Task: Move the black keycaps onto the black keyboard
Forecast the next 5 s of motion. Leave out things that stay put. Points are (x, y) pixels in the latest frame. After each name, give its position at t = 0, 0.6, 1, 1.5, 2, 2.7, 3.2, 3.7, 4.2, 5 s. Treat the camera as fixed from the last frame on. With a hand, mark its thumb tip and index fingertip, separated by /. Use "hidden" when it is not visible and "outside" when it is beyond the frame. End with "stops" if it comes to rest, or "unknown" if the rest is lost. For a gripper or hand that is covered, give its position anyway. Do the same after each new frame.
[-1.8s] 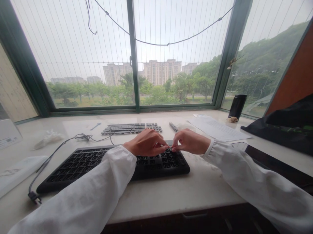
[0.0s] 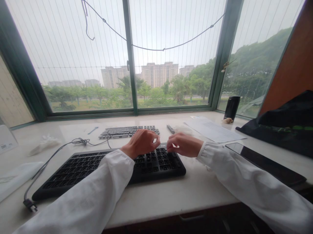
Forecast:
black keycap: hidden hidden hidden hidden hidden (159, 129) (162, 126) (170, 135) (171, 150) (169, 151)
left hand: (158, 139)/(155, 143) (156, 134)/(151, 139) (149, 132)/(143, 138) (147, 133)/(144, 136) (148, 134)/(146, 134) (148, 134)/(147, 133) (148, 133)/(146, 134) (152, 134)/(147, 139) (159, 138)/(152, 146) (159, 138)/(151, 146)
right hand: (168, 149)/(169, 151) (167, 146)/(167, 148) (167, 149)/(168, 150) (164, 129)/(165, 131) (157, 128)/(158, 128) (157, 130)/(159, 129) (161, 126)/(163, 127) (169, 137)/(169, 136) (172, 150)/(169, 149) (169, 155)/(169, 154)

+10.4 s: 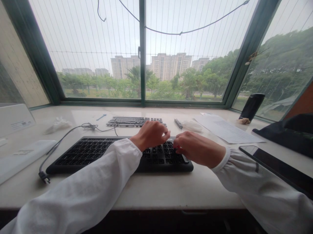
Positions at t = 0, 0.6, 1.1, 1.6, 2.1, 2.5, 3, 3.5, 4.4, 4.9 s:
left hand: (169, 132)/(162, 136) (169, 132)/(161, 137) (171, 139)/(160, 143) (174, 148)/(163, 152) (174, 151)/(163, 153) (174, 150)/(160, 151) (172, 150)/(161, 152) (169, 138)/(159, 143) (160, 124)/(152, 133) (157, 126)/(153, 126)
right hand: (180, 149)/(180, 154) (178, 150)/(176, 150) (178, 150)/(176, 150) (178, 152)/(176, 149) (177, 152)/(177, 150) (177, 152)/(175, 150) (178, 153)/(177, 152) (178, 142)/(178, 142) (178, 131)/(178, 133) (170, 123)/(170, 124)

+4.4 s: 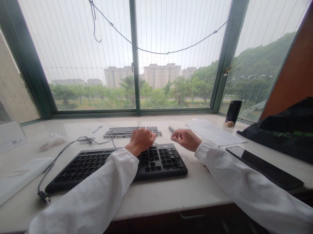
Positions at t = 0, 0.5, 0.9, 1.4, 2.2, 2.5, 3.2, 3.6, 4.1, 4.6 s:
black keycap: hidden hidden hidden (161, 132) (167, 135) (172, 152) (175, 159) stops
left hand: (155, 133)/(148, 142) (153, 135)/(148, 135) (153, 133)/(150, 134) (152, 133)/(149, 134) (151, 135)/(152, 135) (155, 138)/(156, 138) (162, 140)/(159, 143) (170, 150)/(166, 150) (171, 162)/(172, 158) (171, 162)/(172, 160)
right hand: (171, 138)/(172, 140) (164, 131)/(164, 131) (162, 130)/(160, 130) (161, 133)/(160, 132) (169, 138)/(167, 137) (175, 153)/(172, 152) (178, 162)/(176, 160) stops

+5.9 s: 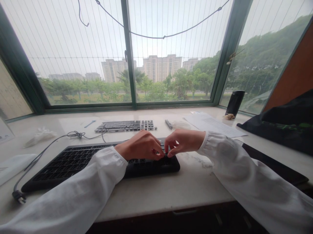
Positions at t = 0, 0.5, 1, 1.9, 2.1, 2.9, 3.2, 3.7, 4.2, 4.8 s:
left hand: (161, 155)/(162, 158) (161, 154)/(160, 158) (161, 154)/(161, 158) (167, 158)/(163, 154) stops

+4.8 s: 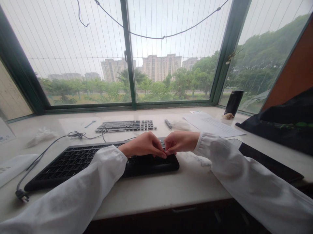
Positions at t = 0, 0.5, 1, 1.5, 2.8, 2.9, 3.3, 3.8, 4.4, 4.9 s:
left hand: (167, 157)/(164, 155) (166, 154)/(153, 146) (166, 154)/(154, 144) (166, 155)/(157, 146) (165, 155)/(158, 147) (164, 156)/(160, 151) (164, 153)/(152, 141) (154, 138)/(144, 132) (143, 133)/(136, 130) (136, 129)/(139, 131)
right hand: (167, 156)/(169, 154) (167, 155)/(170, 154) (167, 154)/(169, 154) (168, 154)/(173, 156) (168, 154)/(172, 156) (168, 156)/(169, 156) (167, 154)/(169, 153) (165, 150)/(166, 149) (163, 140)/(165, 141) (161, 129)/(162, 129)

